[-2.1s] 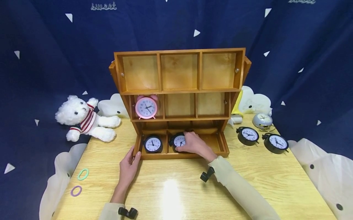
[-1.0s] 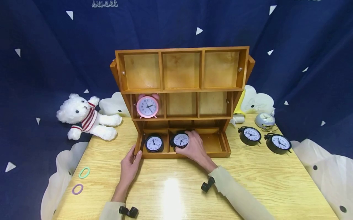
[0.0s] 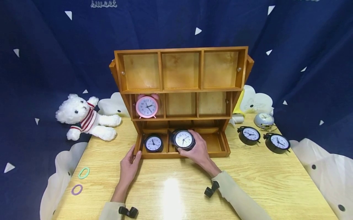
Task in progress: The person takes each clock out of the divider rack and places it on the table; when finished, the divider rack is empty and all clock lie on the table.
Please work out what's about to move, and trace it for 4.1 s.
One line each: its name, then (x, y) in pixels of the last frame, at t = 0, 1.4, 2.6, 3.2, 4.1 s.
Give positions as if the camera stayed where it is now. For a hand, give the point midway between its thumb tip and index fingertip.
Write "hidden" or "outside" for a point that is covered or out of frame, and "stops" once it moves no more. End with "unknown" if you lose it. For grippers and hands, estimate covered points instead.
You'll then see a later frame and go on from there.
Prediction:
large black alarm clock: (184, 139) (217, 145) (265, 159) (286, 169) (290, 171)
right hand: (185, 140) (218, 145) (267, 158) (288, 169) (294, 170)

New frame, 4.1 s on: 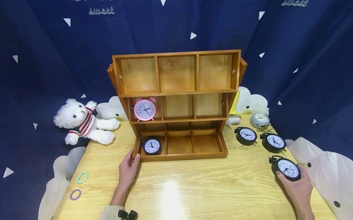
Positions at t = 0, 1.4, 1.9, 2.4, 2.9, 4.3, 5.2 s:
left hand: (139, 150) (139, 151) (138, 151) (139, 151) (138, 150) (141, 142) (143, 115)
right hand: (290, 169) (279, 154) (241, 145) (225, 143) (221, 143) unknown

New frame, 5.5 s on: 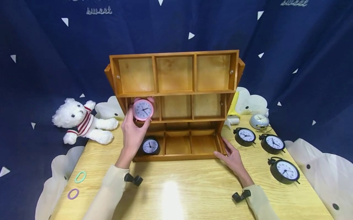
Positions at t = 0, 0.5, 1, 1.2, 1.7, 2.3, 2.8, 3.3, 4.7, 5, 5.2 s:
pink alarm clock: (143, 109) (143, 109) (146, 109) (146, 109) (145, 109) (142, 112) (138, 117) (129, 130) (101, 153) (106, 152) (112, 149)
left hand: (145, 112) (146, 110) (150, 109) (150, 110) (150, 111) (146, 112) (141, 117) (131, 130) (106, 153) (110, 153) (117, 149)

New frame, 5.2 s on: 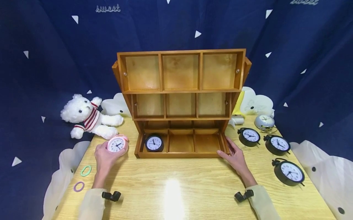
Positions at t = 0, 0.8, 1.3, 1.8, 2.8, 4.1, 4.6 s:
pink alarm clock: (117, 145) (121, 144) (126, 138) stops
left hand: (122, 146) (124, 146) (126, 142) (126, 145) (143, 139) (157, 142) (158, 143)

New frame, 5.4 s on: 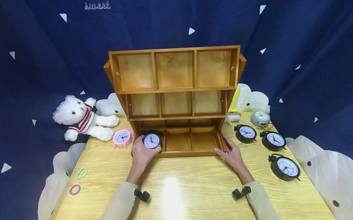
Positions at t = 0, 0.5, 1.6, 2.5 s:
small black alarm clock: (152, 141) (149, 138) (113, 157) (112, 163)
left hand: (155, 141) (152, 139) (115, 157) (114, 162)

